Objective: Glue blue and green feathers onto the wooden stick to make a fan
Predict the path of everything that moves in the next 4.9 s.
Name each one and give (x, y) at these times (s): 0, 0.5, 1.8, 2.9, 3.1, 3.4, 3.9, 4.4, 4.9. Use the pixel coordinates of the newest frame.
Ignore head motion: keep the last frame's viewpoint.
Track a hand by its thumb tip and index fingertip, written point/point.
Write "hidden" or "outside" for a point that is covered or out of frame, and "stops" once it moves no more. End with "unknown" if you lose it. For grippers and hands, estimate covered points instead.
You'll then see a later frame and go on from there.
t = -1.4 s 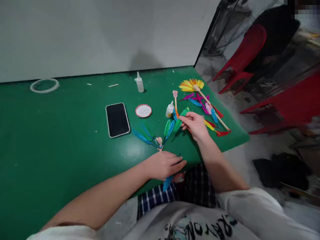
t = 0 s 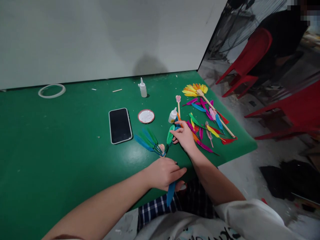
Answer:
glue bottle with yellow label: (173, 116) (173, 116) (173, 116) (186, 106) (180, 114) (178, 116) (178, 121) (185, 116) (184, 121)
blue feather: (171, 191) (171, 192) (165, 190) (158, 166) (159, 167) (160, 168) (160, 169) (161, 170) (161, 172)
green feather: (170, 135) (170, 135) (187, 123) (187, 128) stops
left hand: (182, 182)/(188, 172) (182, 183)/(189, 172) (181, 178)/(188, 170) (165, 149)/(172, 145) (166, 150)/(173, 145) (166, 151)/(173, 147) (167, 151)/(174, 147) (168, 152)/(175, 148) (169, 154)/(176, 150)
right hand: (171, 130)/(175, 124) (172, 130)/(175, 123) (189, 119)/(191, 113) (186, 108)/(186, 106) (180, 114)/(181, 108) (173, 120)/(174, 111) (169, 124)/(173, 118) (188, 108)/(183, 113) (187, 112)/(183, 118)

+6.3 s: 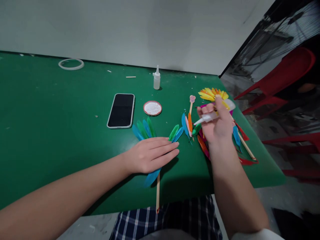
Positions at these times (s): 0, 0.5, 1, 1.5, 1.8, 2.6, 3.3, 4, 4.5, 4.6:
glue bottle with yellow label: (218, 111) (197, 118) (192, 118) (192, 119) (206, 114) (195, 120) (191, 121) stops
right hand: (222, 100)/(220, 100) (203, 106)/(189, 115) (200, 107)/(186, 116) (199, 108)/(186, 115) (205, 104)/(200, 108) (205, 106)/(188, 117) (203, 109)/(185, 115) (202, 108)/(186, 118) (203, 111)/(186, 117) (202, 111)/(185, 117)

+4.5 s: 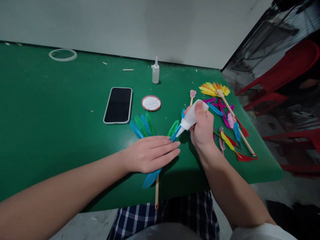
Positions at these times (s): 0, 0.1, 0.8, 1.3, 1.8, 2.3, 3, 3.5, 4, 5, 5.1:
glue bottle with yellow label: (193, 116) (192, 116) (197, 115) (194, 119) (196, 118) (198, 113) (199, 126) (198, 116) (210, 99) (195, 117) (192, 115)
blue feather: (151, 178) (151, 178) (150, 178) (150, 178) (151, 177) (150, 179) (149, 178) (149, 179) (151, 175) (156, 166) (156, 165)
left hand: (169, 156)/(178, 154) (169, 156)/(178, 153) (169, 157)/(178, 153) (169, 155)/(177, 153) (168, 156)/(177, 153) (169, 157)/(177, 155) (168, 157)/(176, 155) (167, 158)/(176, 155) (167, 160)/(172, 161) (161, 145)/(173, 142) (161, 145)/(173, 141)
right hand: (204, 105)/(186, 113) (204, 106)/(186, 113) (206, 105)/(190, 112) (201, 110)/(188, 116) (199, 111)/(190, 113) (199, 104)/(194, 109) (200, 124)/(188, 124) (189, 112)/(190, 116) (217, 92)/(208, 97) (200, 105)/(193, 113) (198, 104)/(192, 112)

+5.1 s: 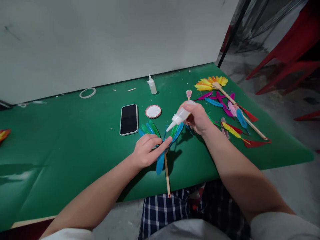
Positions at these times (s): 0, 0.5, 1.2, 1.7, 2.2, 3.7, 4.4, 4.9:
glue bottle with yellow label: (182, 114) (184, 101) (172, 110) stops
wooden stick with blue and green feather fan: (166, 156) (166, 156) (166, 156) (166, 156) (165, 148) (162, 147) stops
blue feather: (161, 161) (149, 132) (167, 122) (162, 119) (159, 122) (161, 128) stops
left hand: (164, 144)/(171, 139) (159, 130)/(163, 122) (169, 127)/(164, 131) (164, 122)/(160, 127) (162, 119)/(158, 123) (161, 125)/(160, 113) (162, 126)/(162, 114) (162, 126)/(162, 116)
right hand: (183, 104)/(183, 111) (183, 103)/(185, 100) (171, 117)/(174, 108) (173, 113)/(177, 103) (168, 172)/(167, 168) (171, 153)/(166, 146) (171, 154)/(165, 147) (170, 155)/(164, 148)

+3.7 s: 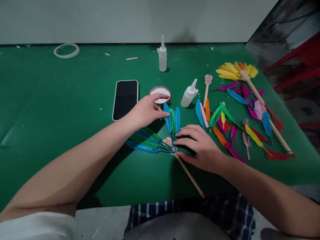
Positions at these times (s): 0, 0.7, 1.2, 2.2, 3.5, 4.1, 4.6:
right hand: (179, 153)/(174, 144) (179, 155)/(172, 145) (177, 155)/(170, 145) (177, 155)/(172, 149) (176, 154)/(169, 142) (176, 154)/(172, 148) (176, 155)/(172, 151)

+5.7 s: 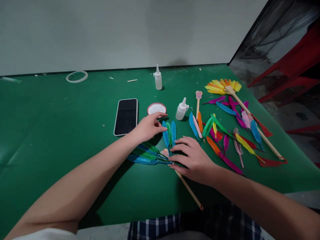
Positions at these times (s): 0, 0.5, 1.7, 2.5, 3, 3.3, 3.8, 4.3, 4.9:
left hand: (167, 129)/(168, 117) (167, 127)/(166, 117) (170, 139)/(172, 120) (169, 140)/(171, 120) (169, 140)/(171, 120) (169, 140)/(172, 120) (169, 138)/(171, 120) (167, 133)/(167, 115) (167, 131)/(167, 115)

